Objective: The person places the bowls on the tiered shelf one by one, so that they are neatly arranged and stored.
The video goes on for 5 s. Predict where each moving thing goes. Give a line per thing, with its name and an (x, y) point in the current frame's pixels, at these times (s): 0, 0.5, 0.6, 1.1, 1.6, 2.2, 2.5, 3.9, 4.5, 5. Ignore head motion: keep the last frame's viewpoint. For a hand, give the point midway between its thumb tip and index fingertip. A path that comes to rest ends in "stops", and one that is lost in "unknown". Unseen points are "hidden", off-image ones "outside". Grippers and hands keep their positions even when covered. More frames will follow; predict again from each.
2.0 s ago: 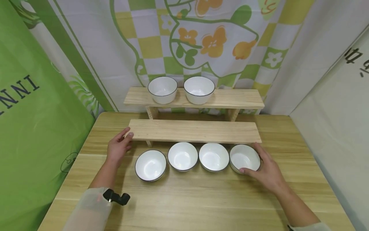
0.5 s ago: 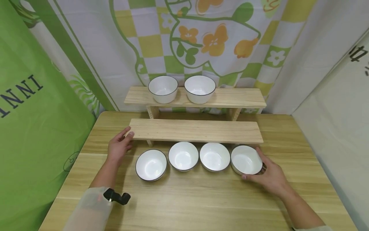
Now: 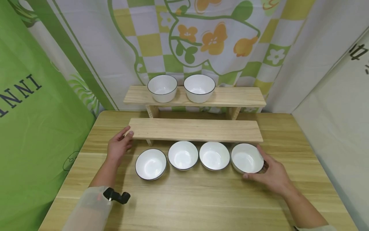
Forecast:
white bowl with dark rim: (247, 159) (248, 156) (248, 156) (250, 150) (251, 138) (252, 122) (250, 116) (235, 93) (233, 89) (234, 89)
right hand: (253, 159) (254, 156) (254, 155) (257, 149) (258, 138) (259, 122) (258, 115) (240, 91) (236, 88) (235, 89)

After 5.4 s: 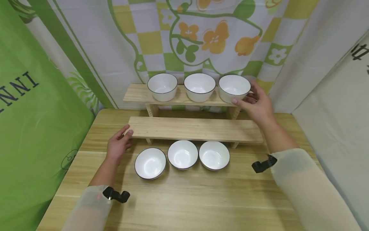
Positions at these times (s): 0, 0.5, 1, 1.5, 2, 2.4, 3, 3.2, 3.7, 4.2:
left hand: (134, 127) (134, 128) (133, 128) (134, 128) (134, 128) (134, 127) (132, 133) (133, 137) (139, 147) (149, 159)
right hand: (243, 90) (252, 98) (250, 114) (251, 123) (253, 126) unknown

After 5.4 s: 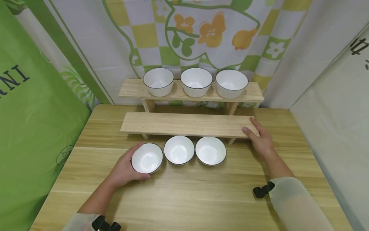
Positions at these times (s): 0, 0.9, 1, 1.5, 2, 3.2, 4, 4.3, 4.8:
white bowl with dark rim: (147, 158) (145, 150) (146, 148) (152, 141) (159, 134) (181, 128) (195, 126) (201, 125) (212, 123)
left hand: (150, 158) (148, 149) (149, 148) (154, 140) (161, 134) (182, 126) (196, 124) (202, 123) (212, 121)

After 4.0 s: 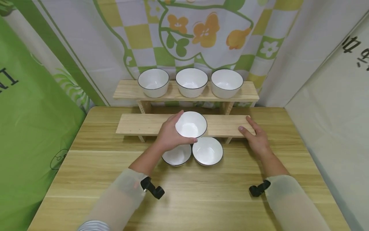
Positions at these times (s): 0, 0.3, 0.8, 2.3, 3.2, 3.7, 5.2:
white bowl with dark rim: (191, 126) (197, 125) (208, 123) (224, 119) stops
left hand: (192, 124) (198, 123) (208, 121) (224, 117) (216, 118) (212, 121) (192, 134)

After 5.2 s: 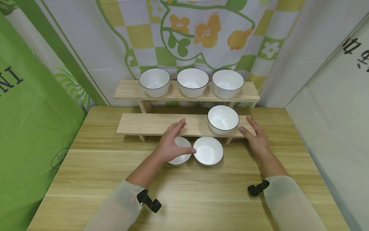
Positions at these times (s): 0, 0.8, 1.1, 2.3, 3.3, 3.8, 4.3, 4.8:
white bowl with dark rim: (179, 151) (179, 151) (179, 151) (177, 151) (175, 149) (177, 143) (179, 136) (179, 129)
left hand: (193, 134) (181, 142) (178, 144) (177, 151) (176, 148) (178, 142) (179, 135) (181, 129)

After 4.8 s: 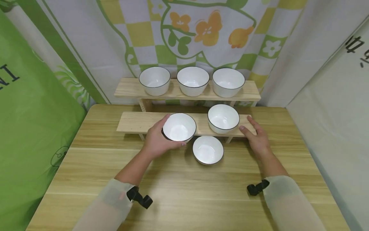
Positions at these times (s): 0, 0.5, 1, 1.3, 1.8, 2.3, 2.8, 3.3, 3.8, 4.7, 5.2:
white bowl with dark rim: (179, 128) (182, 125) (187, 121) (188, 119) stops
left hand: (181, 128) (183, 124) (188, 120) (189, 117) (190, 116) (190, 116) (185, 117) (181, 124) (188, 139) (201, 150) (205, 151)

